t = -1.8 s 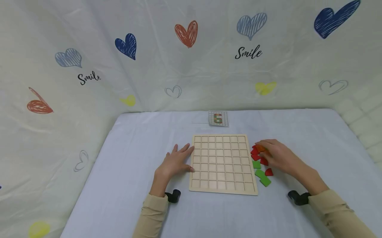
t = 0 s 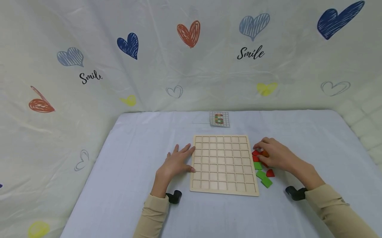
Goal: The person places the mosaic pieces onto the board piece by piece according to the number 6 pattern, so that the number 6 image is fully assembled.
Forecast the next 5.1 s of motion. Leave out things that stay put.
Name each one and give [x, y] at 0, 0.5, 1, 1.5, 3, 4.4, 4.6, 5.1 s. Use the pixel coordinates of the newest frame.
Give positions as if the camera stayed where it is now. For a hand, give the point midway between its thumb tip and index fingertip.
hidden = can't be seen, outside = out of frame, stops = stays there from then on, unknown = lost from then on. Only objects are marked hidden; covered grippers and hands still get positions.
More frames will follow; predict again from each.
red quarter-circle tile: [255, 153] [256, 152] [253, 148] [246, 147] [228, 147] stops
right hand: [262, 154] [262, 154] [257, 150] [251, 148] [233, 148] [250, 150] [254, 151] [261, 155]

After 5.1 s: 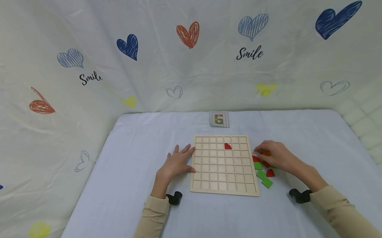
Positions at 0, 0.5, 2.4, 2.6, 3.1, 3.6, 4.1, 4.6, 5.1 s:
orange square tile: hidden [266, 153] [241, 146] [239, 146] [232, 145] [224, 144] [221, 145] stops
right hand: [261, 155] [268, 154] [248, 147] [245, 147] [238, 146] [231, 145] [227, 146] [226, 147] [233, 148]

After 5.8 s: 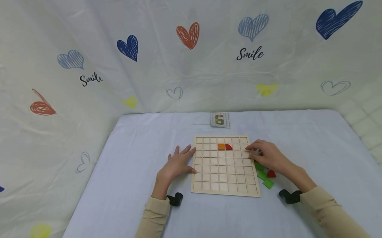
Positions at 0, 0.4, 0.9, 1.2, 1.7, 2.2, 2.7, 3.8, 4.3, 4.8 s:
red quarter-circle tile: hidden [263, 154] [263, 154] [264, 153] [262, 152] [255, 147] [243, 148] [222, 146] [216, 147] [214, 147]
right hand: [253, 154] [262, 156] [268, 156] [268, 155] [265, 154] [258, 150] [247, 149] [229, 145] [221, 145] [218, 146]

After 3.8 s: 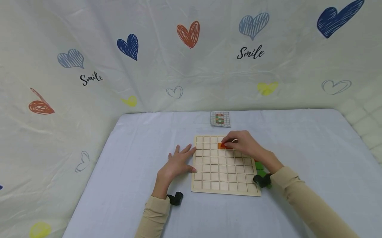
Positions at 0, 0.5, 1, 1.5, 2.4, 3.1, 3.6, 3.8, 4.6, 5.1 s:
red quarter-circle tile: [223, 145] [217, 146] stops
right hand: [229, 145] [221, 145] [218, 146] [218, 146] [235, 149] [258, 154] [268, 159] [271, 159] [278, 163] [276, 162]

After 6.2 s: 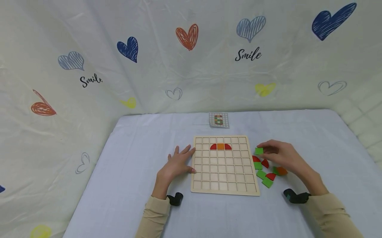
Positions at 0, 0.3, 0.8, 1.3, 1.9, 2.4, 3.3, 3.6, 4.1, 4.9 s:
green square tile: [259, 151] [252, 149] [241, 149] [229, 150] [218, 151] [214, 153] stops
right hand: [264, 153] [257, 151] [246, 150] [234, 151] [222, 152] [218, 155] [219, 155] [224, 154] [239, 158] [270, 164]

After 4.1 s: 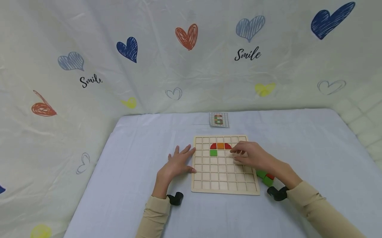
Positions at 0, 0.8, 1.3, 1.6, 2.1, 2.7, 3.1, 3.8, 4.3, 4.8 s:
orange square tile: [282, 170] [282, 170] [282, 170] [281, 169] [281, 167] [276, 161] [270, 159] [254, 157] [243, 156] [231, 155]
right hand: [239, 157] [270, 163] [285, 168] [284, 171] [283, 169] [281, 163] [276, 161] [260, 160] [249, 158] [237, 157]

